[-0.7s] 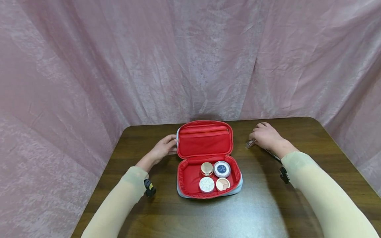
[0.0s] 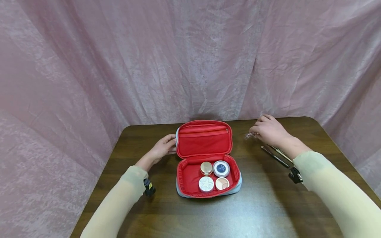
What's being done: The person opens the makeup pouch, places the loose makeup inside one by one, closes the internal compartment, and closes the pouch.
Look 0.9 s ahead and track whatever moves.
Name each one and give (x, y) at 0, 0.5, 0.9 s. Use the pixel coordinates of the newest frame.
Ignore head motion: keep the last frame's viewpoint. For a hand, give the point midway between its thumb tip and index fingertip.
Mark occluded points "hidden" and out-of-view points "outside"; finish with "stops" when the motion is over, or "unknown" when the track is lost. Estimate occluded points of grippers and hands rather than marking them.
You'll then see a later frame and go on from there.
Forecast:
slim lipstick with clear cap: (252, 135) (247, 132) (235, 132)
right hand: (250, 134) (246, 131) (234, 134)

